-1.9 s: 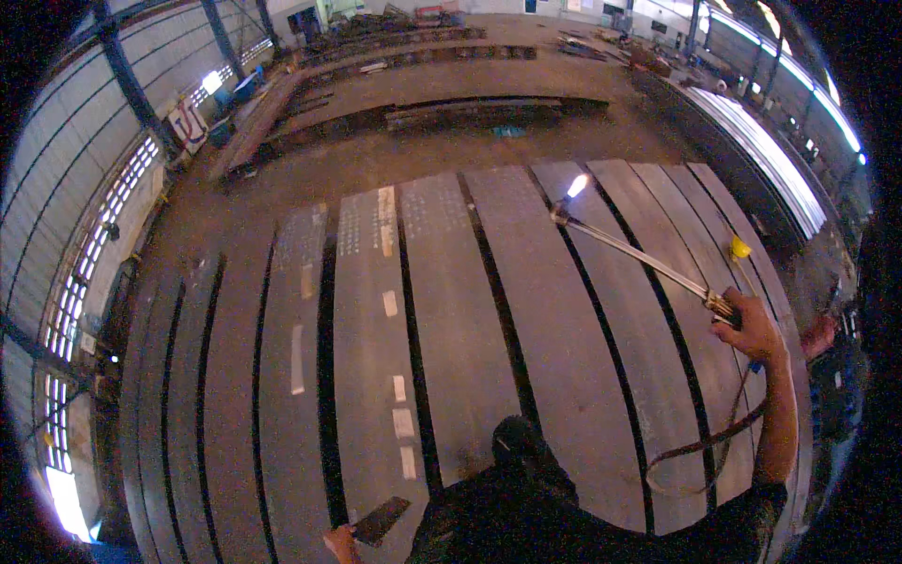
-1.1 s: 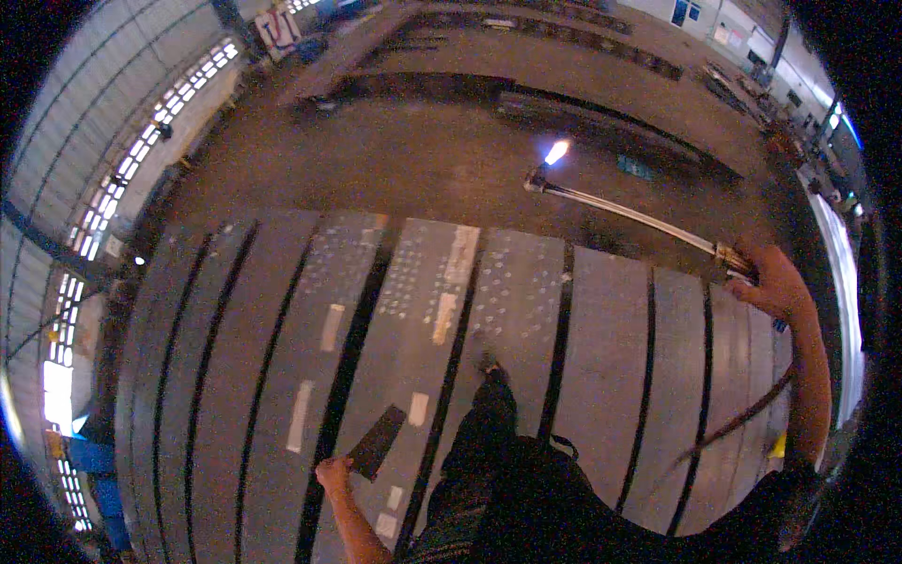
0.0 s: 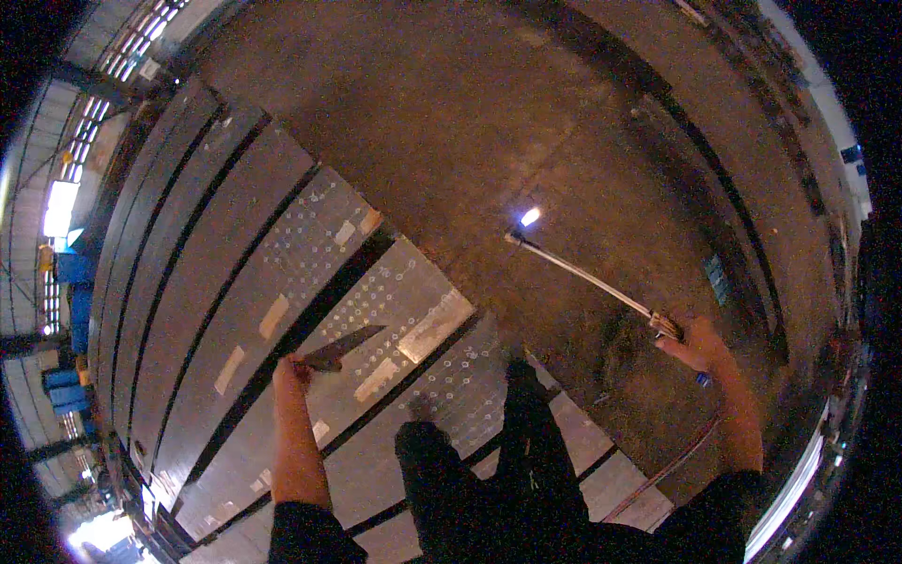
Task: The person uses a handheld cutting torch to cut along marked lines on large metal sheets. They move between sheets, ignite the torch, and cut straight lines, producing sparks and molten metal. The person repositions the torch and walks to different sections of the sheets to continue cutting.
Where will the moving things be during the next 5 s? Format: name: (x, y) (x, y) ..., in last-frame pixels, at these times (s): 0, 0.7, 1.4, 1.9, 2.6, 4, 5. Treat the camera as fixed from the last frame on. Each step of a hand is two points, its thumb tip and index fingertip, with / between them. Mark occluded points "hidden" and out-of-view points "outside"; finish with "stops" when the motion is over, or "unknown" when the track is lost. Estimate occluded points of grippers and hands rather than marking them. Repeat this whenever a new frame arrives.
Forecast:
gas cutting torch with hose: (615, 292) (565, 282) (476, 274) (478, 277) (483, 271) (448, 260) (449, 337)
flat metal guide strip: (341, 347) (392, 290) (435, 298) stops
left hand: (292, 357)/(296, 359) (387, 335)/(388, 338) (470, 350)/(471, 351) (473, 340)/(474, 344) (469, 342)/(462, 347) (470, 354)/(463, 347) (496, 372)/(494, 360)
right hand: (659, 347)/(668, 319) (609, 323)/(615, 303) (503, 294)/(510, 286) (504, 300)/(513, 288) (509, 296)/(514, 287) (477, 278)/(479, 286) (477, 321)/(472, 332)

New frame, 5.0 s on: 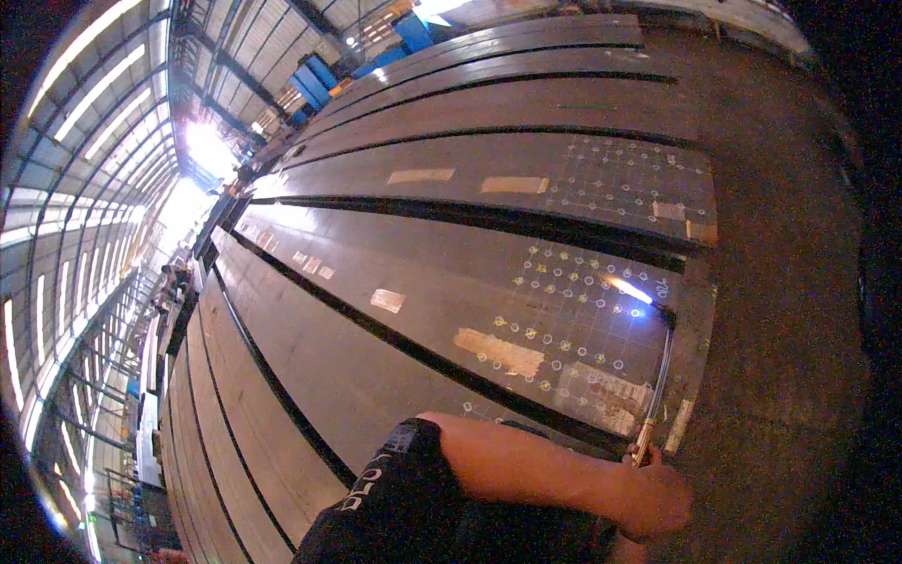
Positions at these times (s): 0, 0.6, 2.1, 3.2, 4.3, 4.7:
gas cutting torch with hose: (654, 405) (650, 405) (819, 403) (794, 405) (659, 377) (662, 409)
left hand: (652, 507)/(669, 490) (650, 507)/(662, 488) (649, 433)/(642, 428) (632, 441)/(629, 437) (661, 375)/(651, 382) (665, 412)/(653, 420)
right hand: (672, 435)/(654, 437) (619, 449)/(603, 444) (803, 451)/(795, 453) (776, 457)/(770, 456) (663, 418)/(648, 416) (675, 452)/(657, 456)

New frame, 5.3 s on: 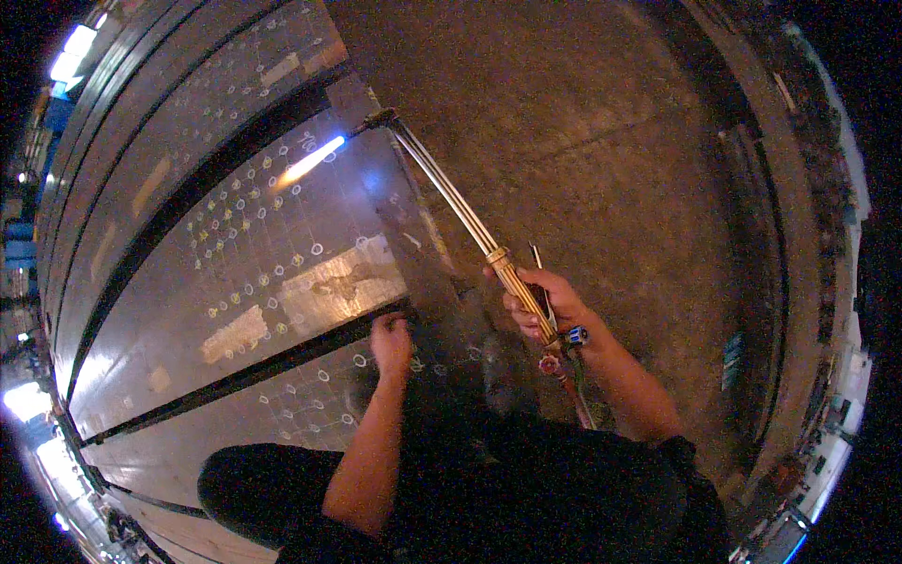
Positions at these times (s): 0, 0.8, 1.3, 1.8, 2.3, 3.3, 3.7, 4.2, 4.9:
gas cutting torch with hose: (476, 230) (394, 249) (395, 226) (427, 227) (518, 201) (577, 302) (564, 339) (565, 346) (568, 350)
flat metal guide strip: (393, 204) (386, 179) (386, 179) (386, 179) (403, 206) (390, 179) (393, 181) (396, 191) (400, 195)
left hand: (404, 322)/(394, 314) (395, 245)/(392, 253) (394, 224)/(387, 233) (372, 284)/(372, 287) (422, 316)/(418, 316) (423, 312)/(415, 313) (419, 310)/(410, 311) (421, 314)/(412, 315) (422, 319)/(414, 320)
right hand: (521, 268)/(488, 272) (428, 276)/(413, 288) (431, 256)/(414, 266) (469, 258)/(448, 267) (549, 246)/(519, 241) (617, 355)/(619, 322) (608, 385)/(603, 351) (606, 391)/(604, 360) (609, 394)/(606, 363)

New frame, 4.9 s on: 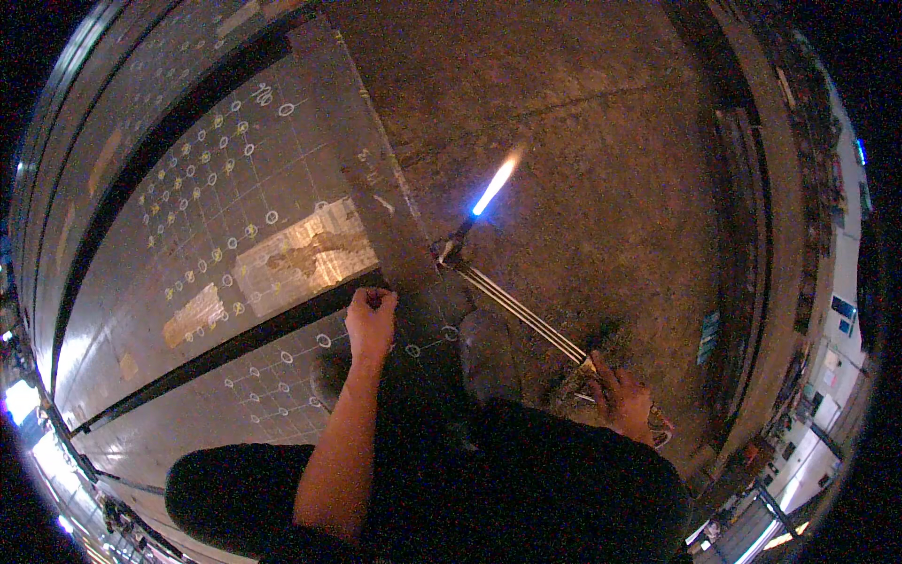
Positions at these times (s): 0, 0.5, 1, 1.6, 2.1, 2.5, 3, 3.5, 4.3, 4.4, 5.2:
gas cutting torch with hose: (554, 336) (547, 271) (463, 130) (291, 150) (324, 160) (334, 157) (364, 168) (394, 97) (500, 22) outside (398, 51)
flat metal guide strip: (362, 159) (360, 159) (354, 153) (348, 153) (349, 146) (357, 145) (379, 144) (367, 156) (360, 152) stops
left hand: (392, 295)/(382, 296) (396, 295)/(386, 295) (396, 291)/(383, 293) (398, 299)/(383, 297) (395, 298)/(382, 289) (398, 295)/(382, 293) (424, 296)/(405, 294) (404, 295)/(388, 294) (323, 239)/(317, 235) (299, 227)/(295, 224) (220, 483)/(183, 427)
right hand: (595, 386)/(595, 354) (587, 335)/(592, 298) (496, 182)/(504, 142) (326, 180)/(304, 200) (356, 190)/(328, 202) (362, 190)/(337, 201) (397, 198)/(371, 209) (455, 131)/(401, 165) (523, 24)/(522, 62) (538, 2)/(541, 43) (405, 54)/(413, 88)

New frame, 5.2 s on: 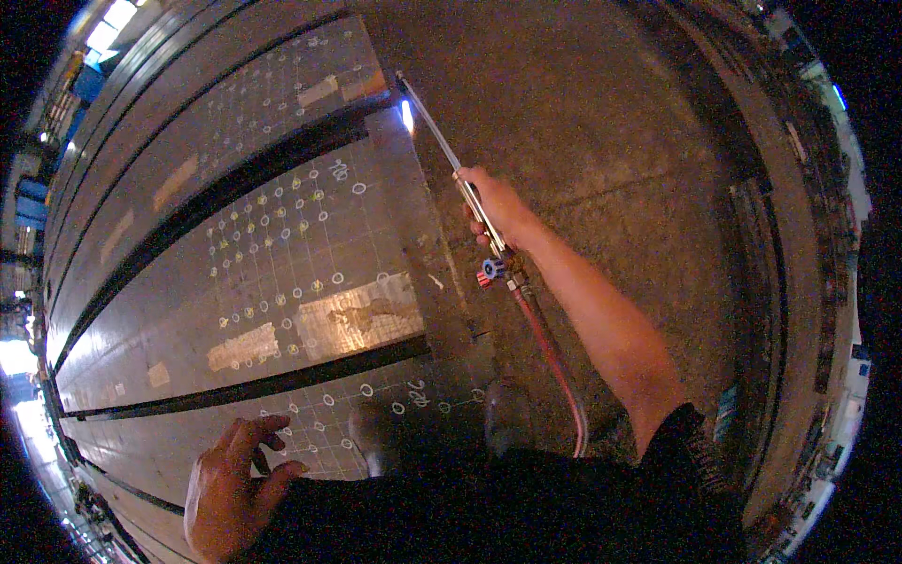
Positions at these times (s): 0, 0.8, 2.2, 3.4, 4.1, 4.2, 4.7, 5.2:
gas cutting torch with hose: (455, 166) (451, 184) (494, 233) (496, 231) (510, 262) (513, 261) (475, 175) (462, 187)
left hand: (299, 469)/(278, 424) (298, 466)/(283, 418) (425, 349)/(413, 348) (432, 346)/(420, 345) (436, 351)/(422, 349) (436, 351)/(422, 349) (435, 352)/(422, 351) (417, 308)/(406, 281)
right hand: (461, 171)/(463, 197) (458, 194)/(462, 219) (508, 267)/(514, 237) (515, 266)/(520, 237) (525, 293)/(534, 264) (522, 293)/(535, 265) (473, 193)/(479, 216) (465, 199)/(468, 222)

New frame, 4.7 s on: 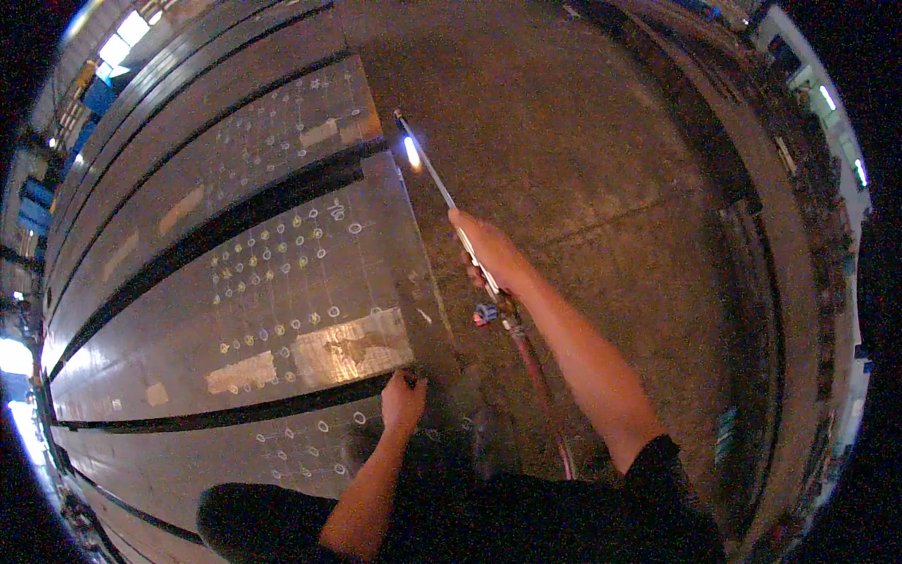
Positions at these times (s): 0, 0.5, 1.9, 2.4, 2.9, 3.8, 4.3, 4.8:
gas cutting torch with hose: (451, 206) (440, 218) (430, 213) (428, 210) (427, 210) (430, 212) (440, 229) (436, 225)
left hand: (419, 378)/(407, 378) (401, 335)/(390, 309) (318, 459)/(300, 412) stops
right hand: (449, 222)/(457, 245) (442, 229)/(446, 251) (433, 221)/(437, 247) (431, 218)/(436, 246) (430, 218)/(435, 245) (433, 219)/(439, 246) (440, 228)/(443, 253) (436, 221)/(443, 247)

